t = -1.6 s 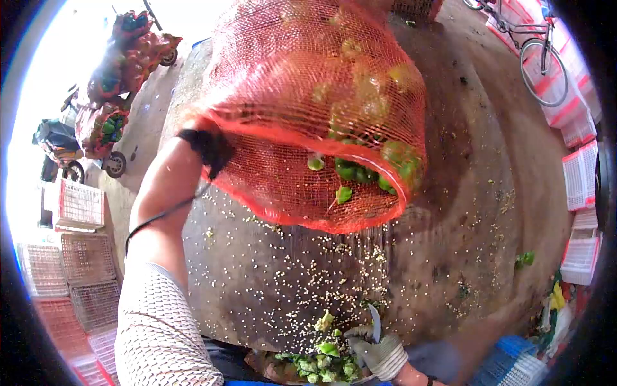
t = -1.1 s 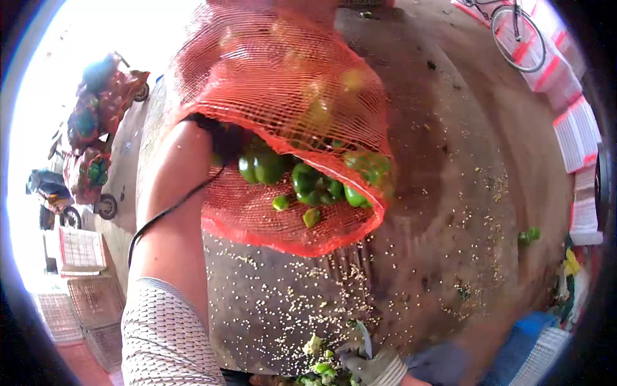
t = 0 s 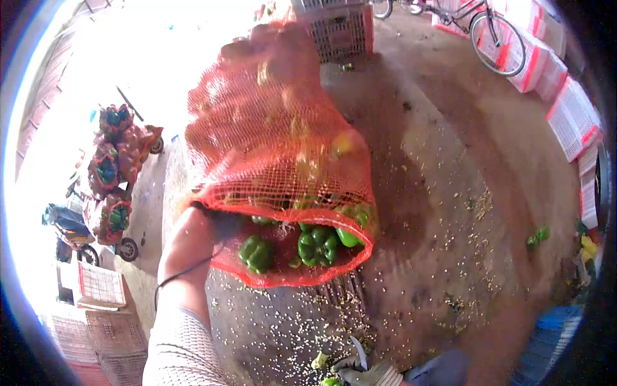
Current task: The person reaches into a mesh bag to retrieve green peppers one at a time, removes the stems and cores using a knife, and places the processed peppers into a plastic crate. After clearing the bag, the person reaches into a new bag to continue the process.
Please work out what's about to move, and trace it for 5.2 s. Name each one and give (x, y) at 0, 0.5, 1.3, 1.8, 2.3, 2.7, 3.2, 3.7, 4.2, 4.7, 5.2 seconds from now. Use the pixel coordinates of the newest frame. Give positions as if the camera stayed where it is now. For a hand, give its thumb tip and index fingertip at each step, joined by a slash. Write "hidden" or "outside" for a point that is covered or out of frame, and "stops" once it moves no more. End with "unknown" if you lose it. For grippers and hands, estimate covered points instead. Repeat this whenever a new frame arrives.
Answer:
red mesh bag of peppers: (280, 159) (280, 159) (308, 163) (327, 344) (279, 184) (285, 161) (293, 179) (272, 186) stops
curved knife: (360, 353) (359, 357) (358, 383) (339, 380) (356, 378) (350, 377) (339, 368) outside (344, 378) outside outside
green bell pepper: hidden hidden hidden hidden hidden (238, 260) (238, 260) (238, 260) (229, 339) hidden hidden
left hand: (249, 151)/(252, 142) (282, 196)/(287, 182) (287, 165)/(298, 209) unknown
right hand: (337, 367)/(341, 347) (336, 380)/(341, 362) outside outside outside/(340, 385) outside (323, 385)/(321, 382) outside outside outside outside

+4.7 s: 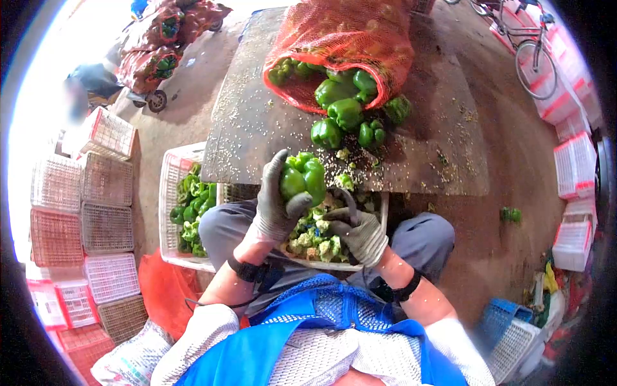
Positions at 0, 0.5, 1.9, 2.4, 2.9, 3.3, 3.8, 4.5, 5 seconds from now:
curved knife: (350, 206) (310, 219) (316, 150) (301, 161) (328, 185) (341, 159) (333, 143) (323, 134) (363, 159)
green bell pepper: (303, 179) (273, 237) (267, 176) (249, 194) (287, 201) (312, 163) (299, 146) (279, 153) (315, 181)
left hand: (312, 196)/(282, 154) (304, 235)/(275, 196) (240, 143)/(268, 149) (191, 177)/(181, 165) (298, 236)/(311, 208) (323, 211)/(339, 188) (311, 182)/(327, 178) (287, 148)/(302, 147) (299, 191)/(308, 158)
right hand: (333, 224)/(329, 211) (285, 242)/(281, 232) (279, 191)/(290, 152) (274, 200)/(280, 169) (295, 216)/(304, 188) (308, 192)/(320, 163) (302, 169)/(320, 144) (288, 158)/(300, 150) (336, 176)/(339, 162)

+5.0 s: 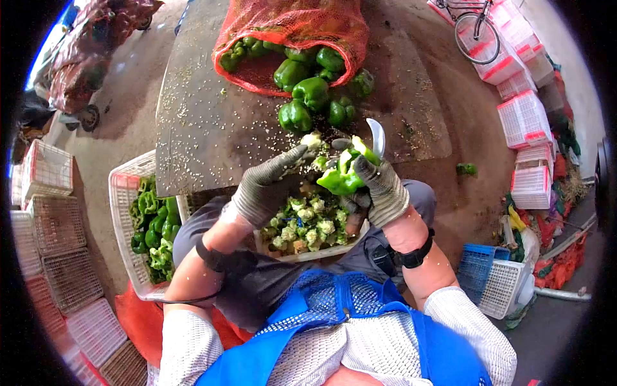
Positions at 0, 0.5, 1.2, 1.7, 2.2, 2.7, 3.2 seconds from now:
curved knife: (377, 139) (222, 193) (210, 194) (363, 136) (356, 152) (350, 159) (344, 166)
green bell pepper: (347, 170) (219, 242) (135, 248) hidden hidden hidden hidden
green bell pepper: (295, 117) (295, 117) (295, 117) (302, 121) (320, 148) (313, 159) (295, 160)
left hand: (300, 185)/(308, 145) (239, 268)/(207, 254) (146, 244)/(136, 240) (315, 106)/(294, 104) (342, 150)/(304, 127) (333, 170)/(282, 130) (294, 138)/(292, 140)
right hand: (357, 160)/(342, 145) (211, 250)/(210, 204) (201, 231)/(197, 217) (343, 150)/(330, 151) (345, 170)/(337, 162) (291, 215)/(284, 209) (317, 194)/(329, 149)

